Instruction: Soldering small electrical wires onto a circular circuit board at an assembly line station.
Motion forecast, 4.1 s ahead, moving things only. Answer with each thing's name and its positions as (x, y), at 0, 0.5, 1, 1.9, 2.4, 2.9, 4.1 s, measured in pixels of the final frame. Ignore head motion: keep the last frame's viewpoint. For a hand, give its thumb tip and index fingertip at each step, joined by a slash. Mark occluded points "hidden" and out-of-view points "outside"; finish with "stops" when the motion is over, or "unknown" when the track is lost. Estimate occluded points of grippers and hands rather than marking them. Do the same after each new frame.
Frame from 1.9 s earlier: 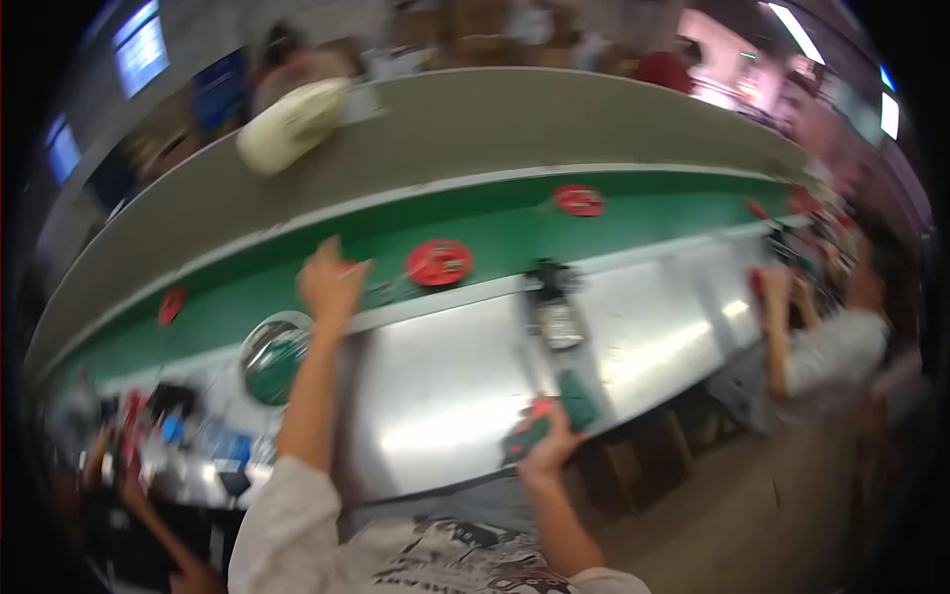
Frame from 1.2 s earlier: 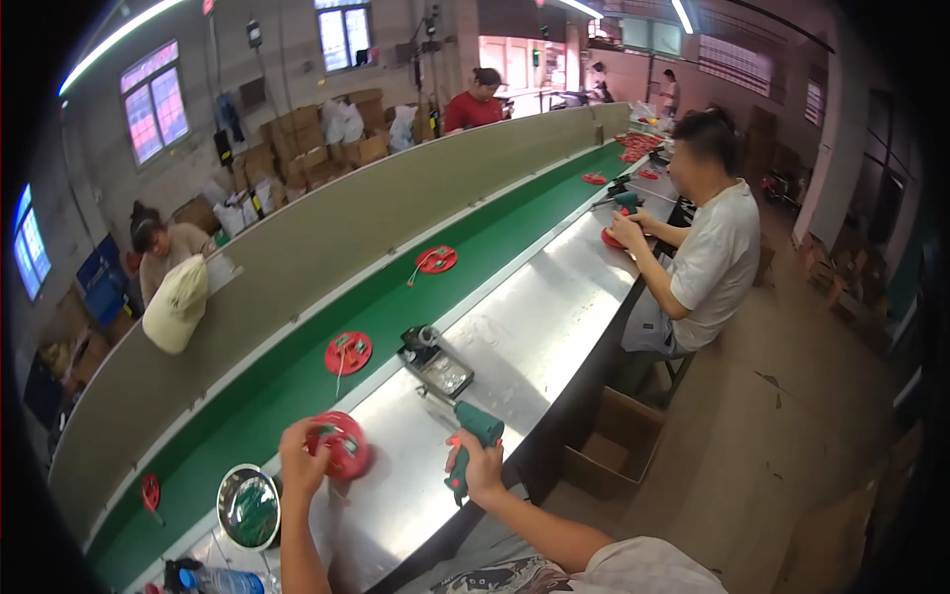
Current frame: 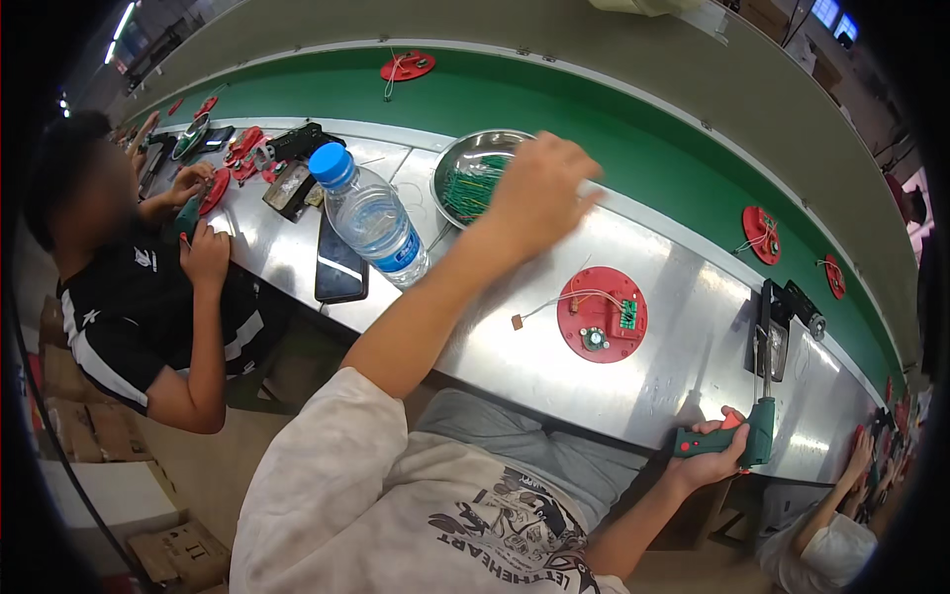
green soldering gun: (758, 426) (758, 425) (755, 427) (748, 432) (715, 445) (687, 430) (700, 414)
short green wire: hidden hidden hidden (600, 260) (619, 309) stops
left hand: (594, 209)/(591, 187) (551, 192)/(550, 188) (584, 180)/(584, 174) (605, 261)/(614, 253) (605, 313)/(605, 309) stops
right hand: (750, 427)/(731, 409) (748, 425)/(732, 409) (744, 430)/(732, 412) (735, 439)/(725, 418) (691, 455)/(689, 426) (656, 441)/(662, 415) (673, 428)/(666, 419)

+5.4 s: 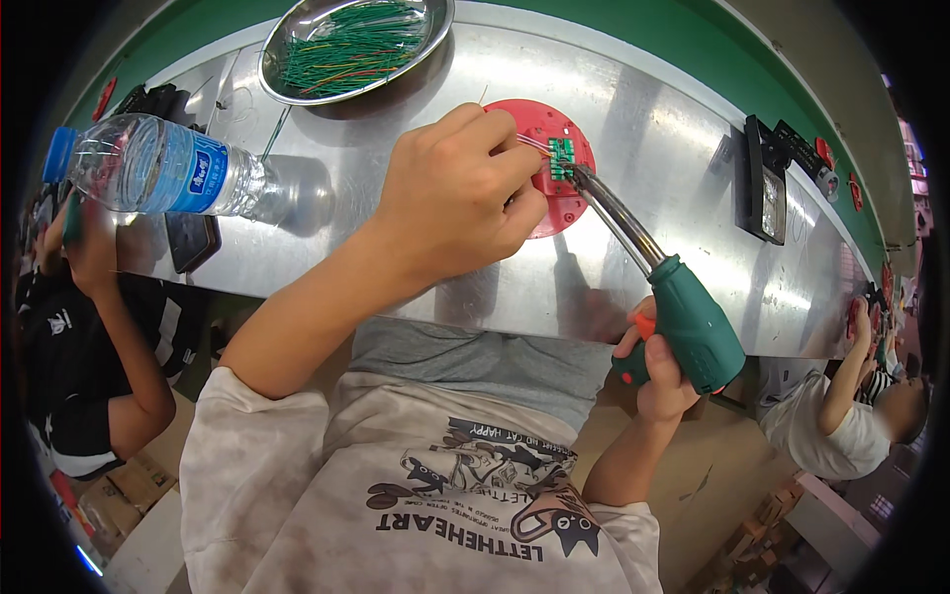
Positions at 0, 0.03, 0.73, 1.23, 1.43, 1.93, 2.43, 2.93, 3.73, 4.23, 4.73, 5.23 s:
green soldering gun: (693, 319) (693, 319) (730, 319) (752, 289) (753, 289) (758, 323) (744, 327) (735, 325) (759, 320) (766, 320) (767, 321) (761, 316)
red disc with circuit board: (542, 168) (542, 168) (542, 168) (542, 168) (542, 168) (597, 188) (730, 89) (794, 99) stops
red disc with circuit board: outside outside outside outside outside outside outside outside (551, 204) (512, 192) (521, 195) (515, 203)
left hand: (523, 183)/(522, 173) (523, 184)/(522, 173) (522, 180)/(520, 173) (527, 181)/(522, 173) (518, 182)/(516, 175) (530, 193)/(563, 99) (663, 39)/outside outside (491, 177)/(504, 155) (498, 191)/(523, 180) (515, 178)/(534, 167) (508, 127)/(536, 104)
right hand: (650, 344)/(653, 294) (650, 343)/(653, 294) (693, 335)/(679, 302) (738, 303)/(709, 281) (737, 301)/(707, 281) (743, 319)/(730, 293) (728, 323)/(727, 291) (718, 322)/(723, 296) (742, 312)/(730, 289) (751, 318)/(730, 291) (754, 319)/(732, 292) (741, 320)/(725, 289)

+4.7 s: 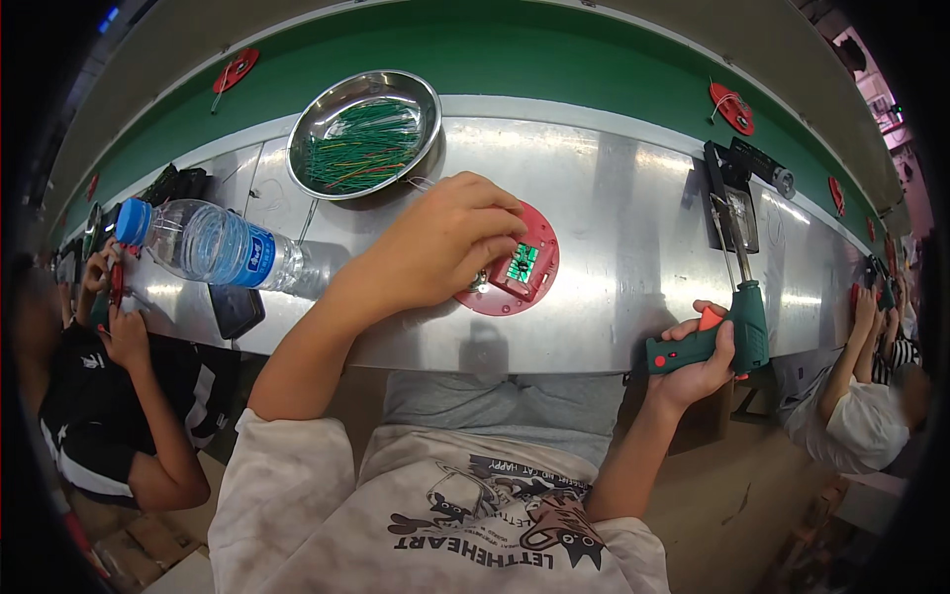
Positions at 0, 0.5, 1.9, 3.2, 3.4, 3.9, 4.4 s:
green soldering gun: (748, 322) (739, 319) (652, 353) (730, 303) (728, 302) stops
left hand: (505, 246)/(518, 235) (493, 207)/(512, 184) (505, 239)/(506, 233) (501, 272)/(522, 226) (524, 272)/(527, 232) (512, 231)/(506, 223) (493, 199)/(504, 191)
right hand: (734, 325)/(712, 306) (721, 328)/(702, 305) (621, 376)/(616, 345) (707, 305)/(681, 291) (715, 312)/(689, 297) (704, 304)/(680, 291) (704, 309)/(681, 295)

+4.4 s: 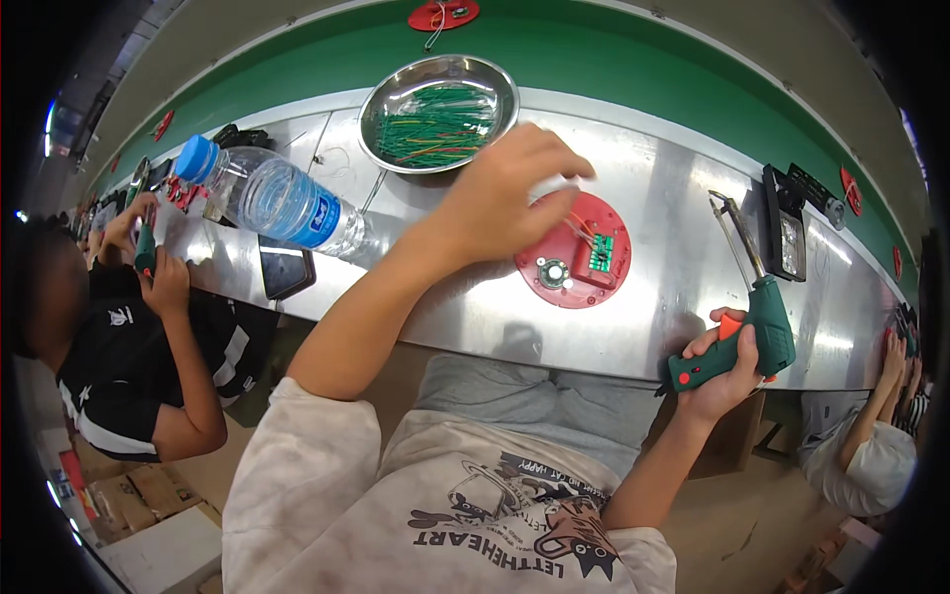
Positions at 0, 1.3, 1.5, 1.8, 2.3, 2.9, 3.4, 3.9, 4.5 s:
green soldering gun: (769, 322) (706, 380) (704, 377) (702, 375) (712, 368) (723, 375) (718, 375) (710, 372) (719, 358)
left hand: (565, 191)/(576, 184) (559, 254)/(566, 244) (562, 252)/(563, 245) (560, 257)/(560, 250) (562, 255)/(559, 250) (561, 254)/(560, 251) (560, 247)/(572, 233) (559, 254)/(562, 249) (557, 252)/(564, 248)
right hand: (753, 327)/(732, 311) (670, 392)/(684, 348) (665, 395)/(680, 351) (663, 394)/(676, 352) (676, 387)/(682, 347) (686, 390)/(693, 347) (682, 390)/(689, 345) (668, 393)/(684, 349) (687, 379)/(684, 348)

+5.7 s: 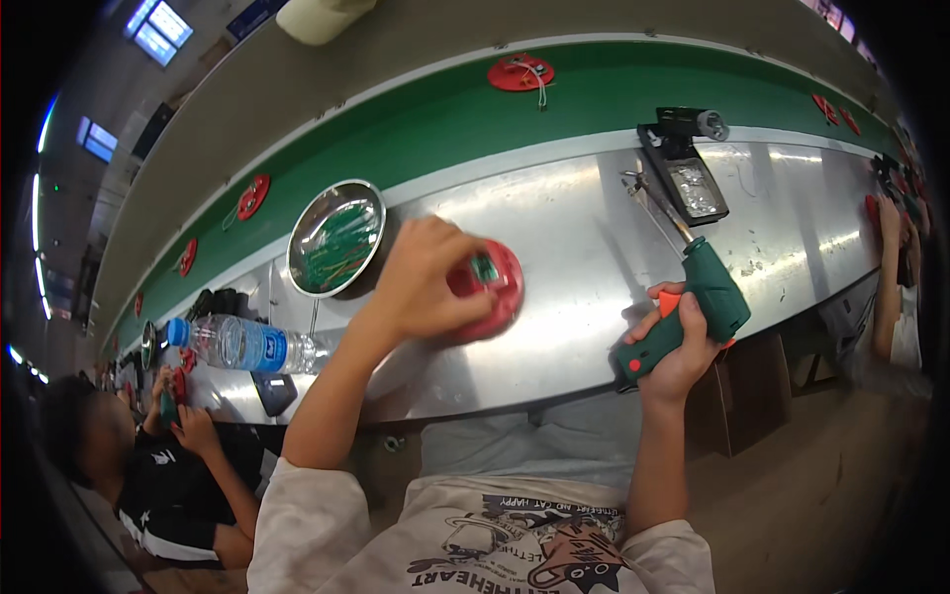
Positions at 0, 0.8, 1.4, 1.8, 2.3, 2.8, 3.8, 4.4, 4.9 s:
green soldering gun: (712, 287) (719, 327) (733, 280) (726, 276) (727, 275) (726, 283) (716, 281) (639, 333) (600, 325)
red disc with circuit board: (478, 290) (446, 90) stops
red disc with circuit board: (521, 73) (547, 65) (473, 269) (443, 282) stops
short green wire: hidden hidden hidden hidden hidden (347, 194) (343, 205) (449, 269) (456, 270)
left hand: (481, 288)/(481, 245) (535, 70)/(508, 67) (485, 250)/(504, 208) (363, 231)/(362, 220) (349, 213)/(350, 211) (336, 198)/(341, 196) (333, 205)/(337, 200) (436, 278)/(439, 264) (448, 282)/(447, 270)
right hand: (691, 294)/(668, 285) (691, 335)/(677, 315) (717, 287)/(688, 272) (713, 280)/(681, 274) (712, 279)/(684, 273) (710, 286)/(685, 277) (699, 289)/(675, 280) (605, 360)/(606, 311) (569, 358)/(567, 322)

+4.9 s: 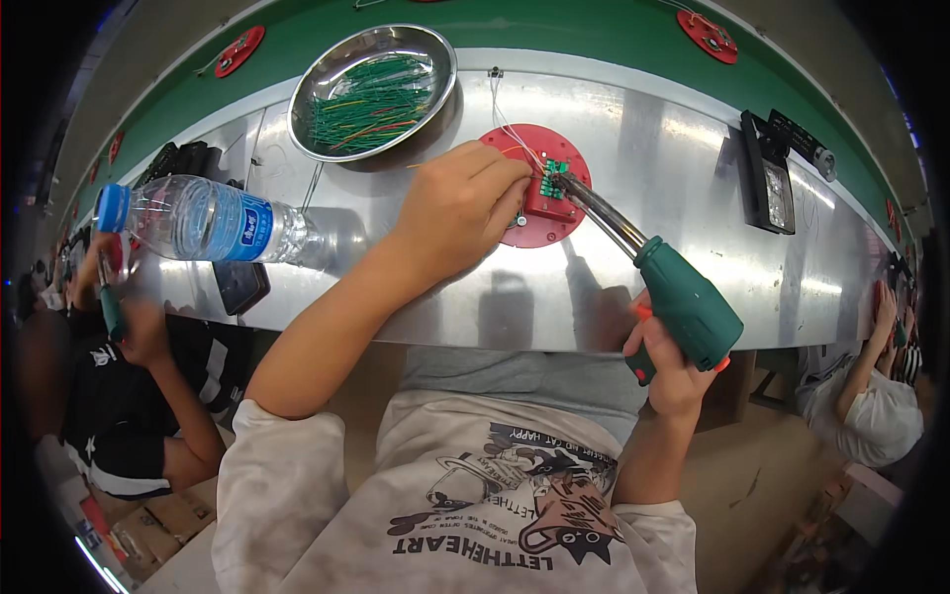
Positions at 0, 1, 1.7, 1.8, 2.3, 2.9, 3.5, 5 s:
green soldering gun: (687, 300) (694, 290) (715, 284) (726, 289) (731, 276) (729, 295) (690, 304) (688, 302)
left hand: (521, 185)/(526, 171) (523, 184)/(525, 172) (522, 184)/(520, 179) (524, 186)/(523, 180) (522, 187)/(520, 181) (508, 168)/(511, 156) (523, 190)/(524, 181) (520, 189)/(522, 181)
right hand: (646, 323)/(650, 282) (658, 312)/(660, 265) (678, 304)/(672, 265) (691, 311)/(685, 261) (713, 291)/(692, 255) (699, 311)/(696, 263) (651, 328)/(658, 278) (650, 327)/(652, 275)

